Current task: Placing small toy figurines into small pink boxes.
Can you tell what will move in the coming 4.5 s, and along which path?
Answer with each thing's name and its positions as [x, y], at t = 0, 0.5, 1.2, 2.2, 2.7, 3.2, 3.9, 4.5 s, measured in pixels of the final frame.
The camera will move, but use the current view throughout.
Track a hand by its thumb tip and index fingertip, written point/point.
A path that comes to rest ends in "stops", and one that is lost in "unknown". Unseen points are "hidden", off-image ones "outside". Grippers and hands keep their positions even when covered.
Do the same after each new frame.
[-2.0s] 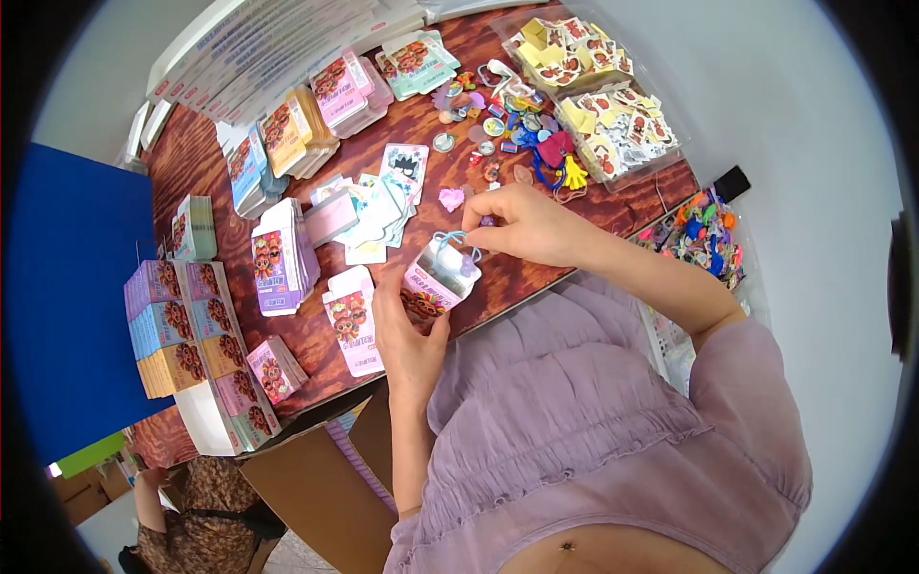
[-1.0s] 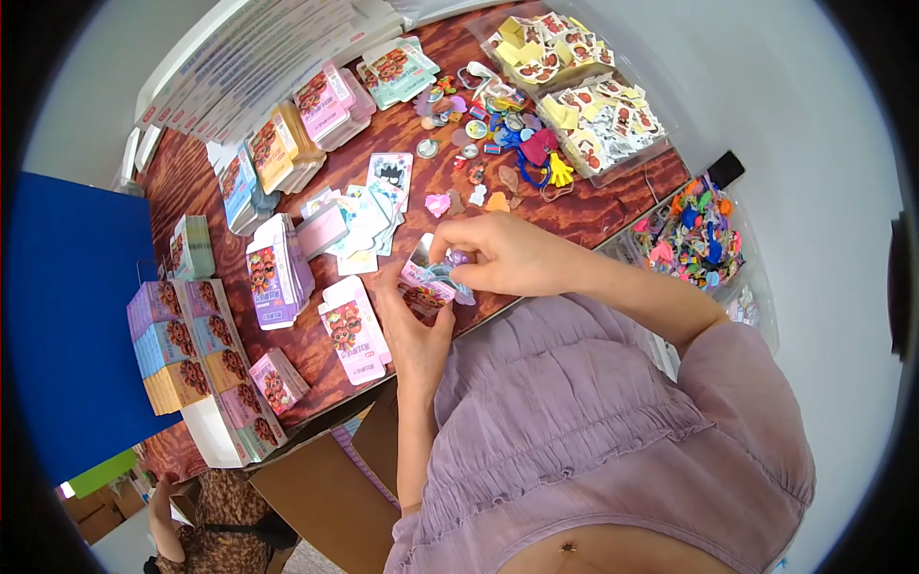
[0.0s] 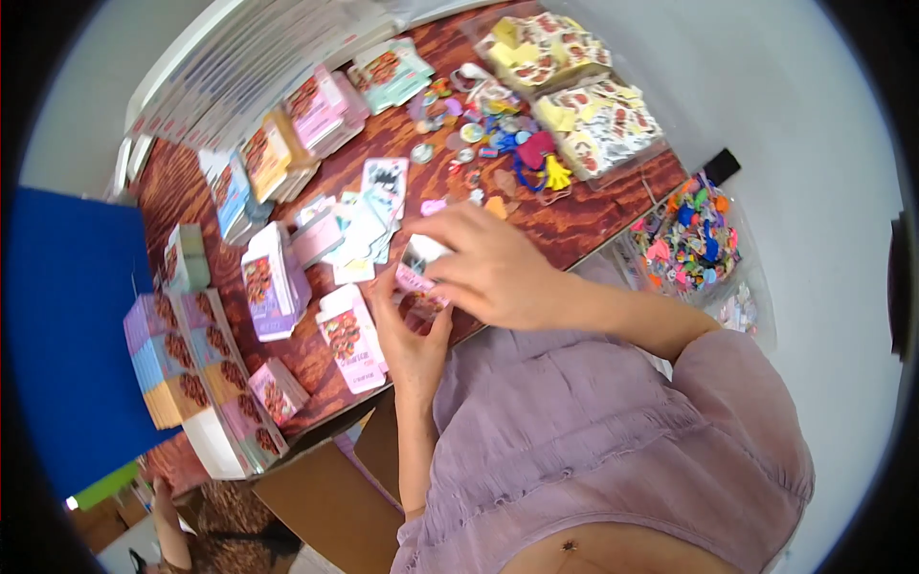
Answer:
small pink box: [422, 280] [448, 270] [450, 266] [446, 273] [477, 261] [445, 271] [427, 277] [424, 292]
small white sticker: hidden hidden hidden [609, 120] [549, 149] [449, 245] hidden hidden
left hand: [442, 305]/[391, 267] [454, 300]/[412, 252] [460, 302]/[414, 255] [461, 307]/[413, 262] [481, 293]/[441, 246] [453, 294]/[412, 253] [447, 293]/[396, 261] [449, 294]/[394, 271]
right hand: [439, 288]/[434, 270] [487, 284]/[484, 270] [624, 102]/[611, 97] [609, 124]/[609, 127] [556, 166]/[557, 161] [465, 254]/[459, 243] [446, 265]/[442, 257] [445, 276]/[420, 254]

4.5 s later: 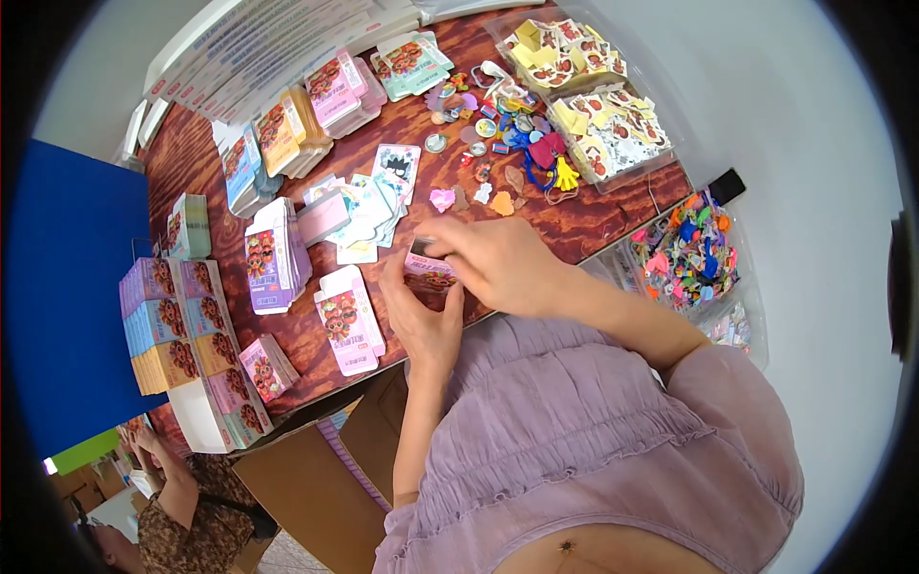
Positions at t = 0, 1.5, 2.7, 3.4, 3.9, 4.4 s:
small pink box: [431, 273] [472, 294] [408, 320] [255, 374] stops
small pink box: [346, 321] [346, 321] [346, 321] [365, 343] [436, 315] [435, 301]
left hand: [453, 282]/[401, 253] [460, 308]/[420, 254] [431, 338]/[362, 294] [356, 375]/[318, 335] [446, 329]/[462, 295] [429, 323]/[462, 272]
right hand: [453, 261]/[430, 236] [471, 255]/[467, 252] [420, 293]/[410, 287] [384, 338]/[372, 326] [454, 293]/[427, 266] [465, 277]/[439, 246]

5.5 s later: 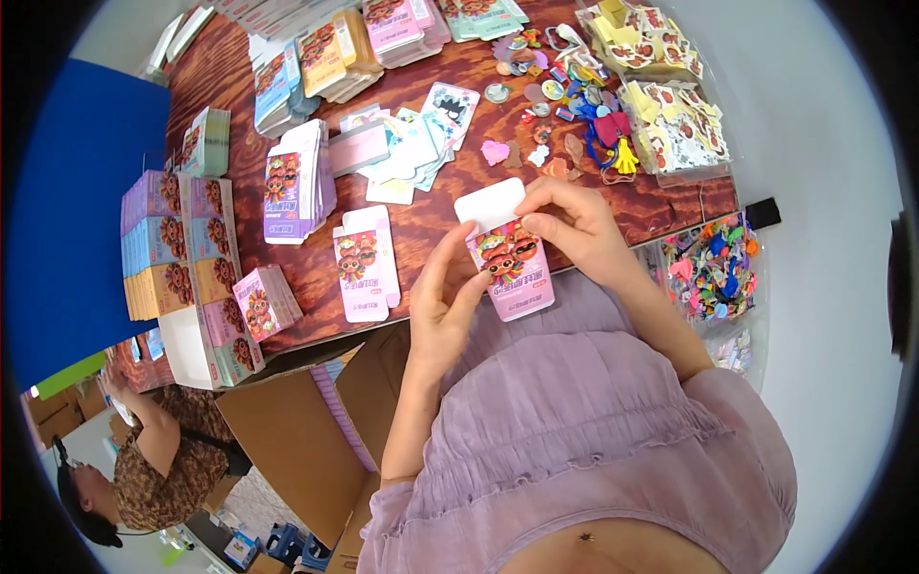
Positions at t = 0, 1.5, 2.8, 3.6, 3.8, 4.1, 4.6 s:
small pink box: [510, 260] [398, 251] [423, 237] [434, 236] stops
pink and gray card: [358, 148] [358, 148] [430, 197] [444, 221] stops
round badge: [497, 93] [497, 93] [497, 93] [497, 93] [496, 107] [524, 111] [531, 115]
left hand: [487, 277]/[467, 226] [449, 263]/[373, 208] [438, 260]/[399, 202] [456, 257]/[406, 207] [453, 254]/[403, 204] [456, 250]/[405, 199] [456, 256]/[405, 207]
right hand: [529, 225]/[519, 217] [429, 222]/[423, 226] [436, 194]/[410, 162] [495, 100]/[501, 91] [497, 116]/[501, 106] [515, 119]/[515, 119] [520, 120]/[512, 113]

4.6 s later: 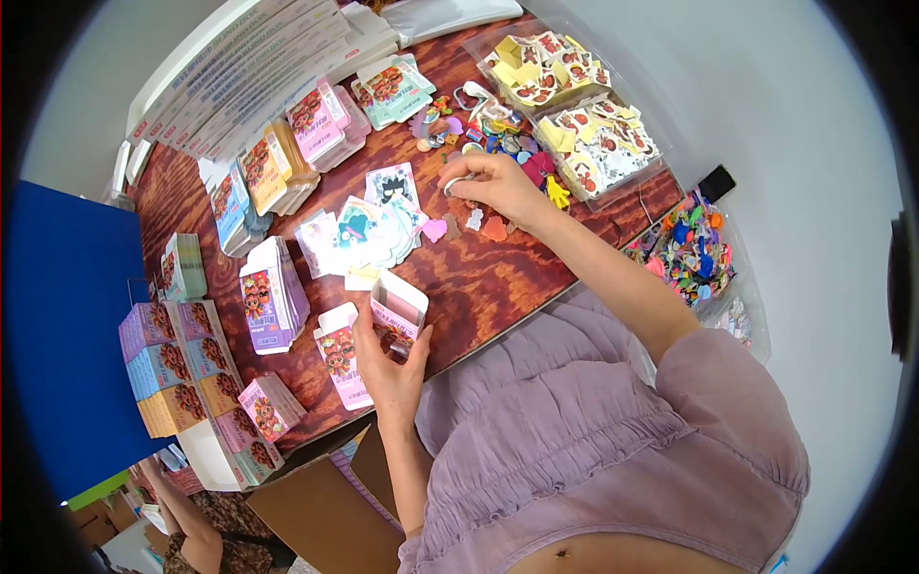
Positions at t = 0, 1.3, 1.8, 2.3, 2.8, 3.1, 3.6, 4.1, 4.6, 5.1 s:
small pink box: [396, 317] [399, 312] [421, 305] [443, 305] [439, 310] [432, 310] [424, 295] [438, 285] [433, 290] [432, 292]
pink and gray card: [401, 303] [404, 298] [424, 291] hidden hidden hidden hidden hidden hidden hidden
magenta toy: [538, 166] [538, 166] [521, 161] [452, 290] [448, 292] [446, 293] [443, 295] [455, 288] [450, 294] [448, 297]
left hand: [426, 330]/[369, 298] [427, 329]/[372, 294] [448, 321]/[395, 283] [463, 322]/[414, 283] [456, 323]/[413, 287] [460, 314]/[406, 286] [455, 310]/[396, 276] [467, 306]/[412, 267] [462, 311]/[407, 272] [458, 314]/[403, 274]
right hand: [450, 190]/[441, 185] [534, 162]/[537, 161] [532, 158]/[527, 149] [460, 286]/[461, 277] [460, 292]/[459, 285] [450, 295]/[430, 277] [501, 247]/[495, 236] [612, 131]/[617, 126] [616, 157]/[618, 155] [618, 149]/[620, 150]

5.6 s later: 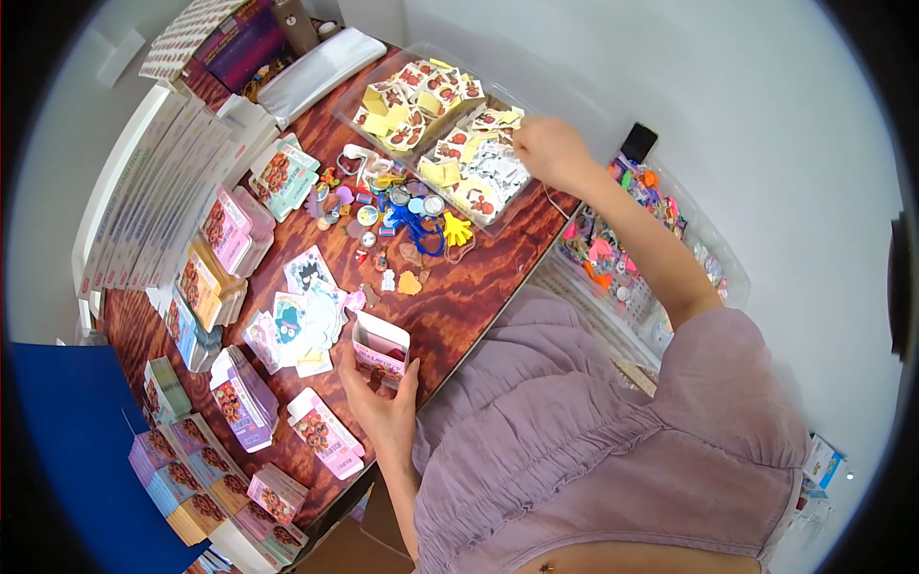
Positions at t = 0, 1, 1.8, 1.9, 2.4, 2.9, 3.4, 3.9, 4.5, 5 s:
small pink box: [381, 353] [387, 357] [378, 357] [390, 361] [396, 383] [401, 379] [397, 383] [393, 382] [344, 387] [267, 502]
small white sticker: [470, 195] [372, 332] hidden hidden hidden hidden hidden hidden hidden hidden
left hand: [413, 363]/[352, 343] [414, 354]/[355, 339] [400, 363]/[345, 355] [400, 370]/[351, 349] [393, 388]/[355, 364] [397, 388]/[345, 359] [390, 393]/[342, 360] [390, 384]/[345, 356] [371, 396]/[298, 390] [295, 489]/[240, 499]
right hand: [511, 151]/[523, 151] [385, 334]/[377, 328] [392, 338]/[381, 318] [387, 326]/[377, 307] [392, 346]/[379, 343] [384, 344]/[385, 342] [390, 348]/[389, 347] [389, 357]/[383, 352] [346, 365]/[332, 352] [345, 441]/[297, 421]

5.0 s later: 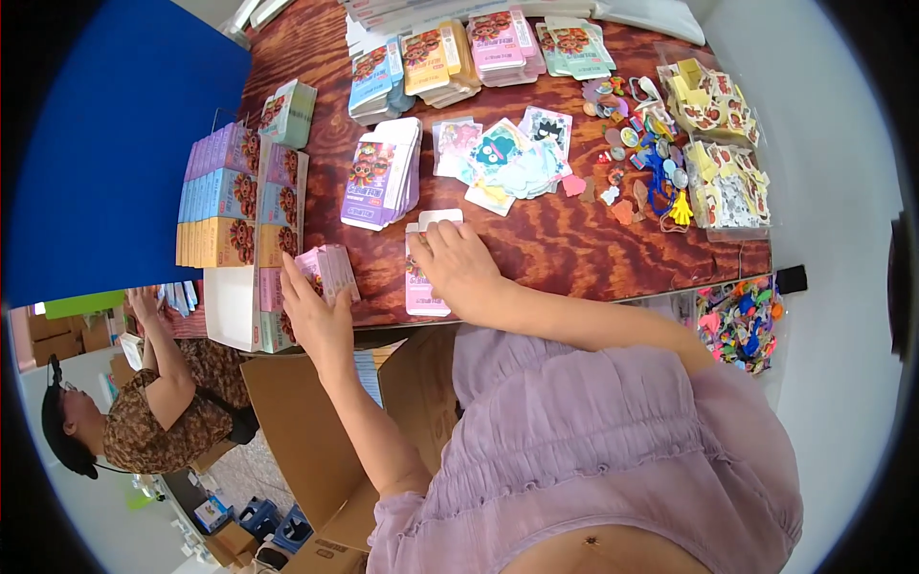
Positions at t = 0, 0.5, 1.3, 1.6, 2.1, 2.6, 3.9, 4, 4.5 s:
small pink box: [427, 268] [477, 324] [542, 266] [547, 279] [553, 289] [509, 243] [501, 252] [497, 248] [507, 241]
teal cartoon card: [495, 148] [495, 148] [495, 148] [495, 148] [495, 148] [495, 148] [528, 229] hidden hidden
left hand: [345, 288]/[283, 256] [489, 327]/[492, 283] [514, 270]/[506, 237] [516, 281]/[510, 240] [530, 285]/[508, 230] [507, 275]/[476, 215] [509, 272]/[476, 217] [511, 270]/[475, 217] [524, 264]/[491, 210]
right hand: [434, 283]/[416, 231] [489, 299]/[483, 287] [559, 242]/[561, 204] [564, 252]/[557, 224] [562, 251]/[560, 247] [549, 221]/[542, 216] [522, 215]/[523, 201] [510, 211]/[509, 191] [529, 240]/[515, 181]

